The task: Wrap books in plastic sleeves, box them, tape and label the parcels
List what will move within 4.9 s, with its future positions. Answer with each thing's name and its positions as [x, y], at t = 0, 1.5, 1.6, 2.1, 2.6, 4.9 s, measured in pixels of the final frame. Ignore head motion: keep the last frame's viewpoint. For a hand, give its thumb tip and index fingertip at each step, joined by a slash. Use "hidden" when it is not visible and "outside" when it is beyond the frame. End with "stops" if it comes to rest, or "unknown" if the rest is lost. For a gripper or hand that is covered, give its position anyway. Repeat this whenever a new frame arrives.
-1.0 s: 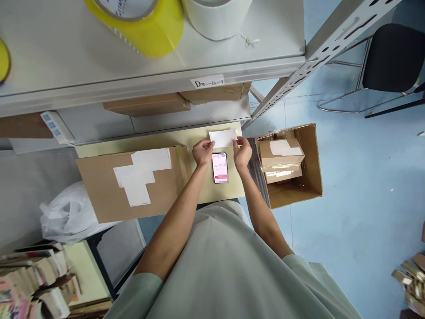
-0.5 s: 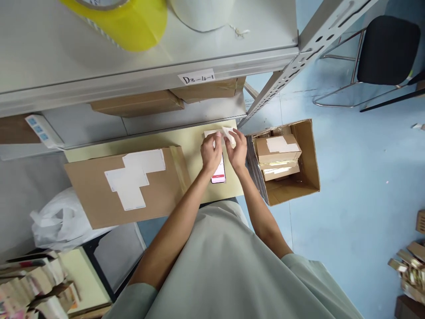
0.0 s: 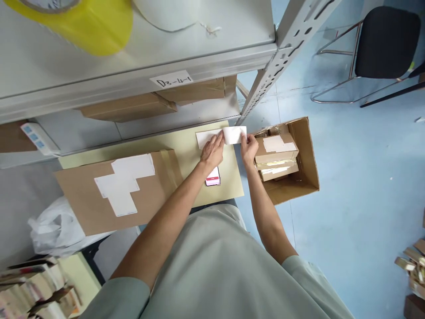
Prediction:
white shipping label: [234, 135] [192, 204] [192, 207] [203, 204] [183, 226] outside
left hand: [220, 153]/[226, 133] [196, 250]/[199, 235] [196, 254]/[199, 238] [202, 251]/[205, 239] [197, 247]/[199, 244] outside
right hand: [243, 131]/[242, 140] [216, 216]/[201, 214] [213, 221]/[201, 216] [223, 219]/[208, 214] [206, 236]/[200, 231] outside/[3, 290]

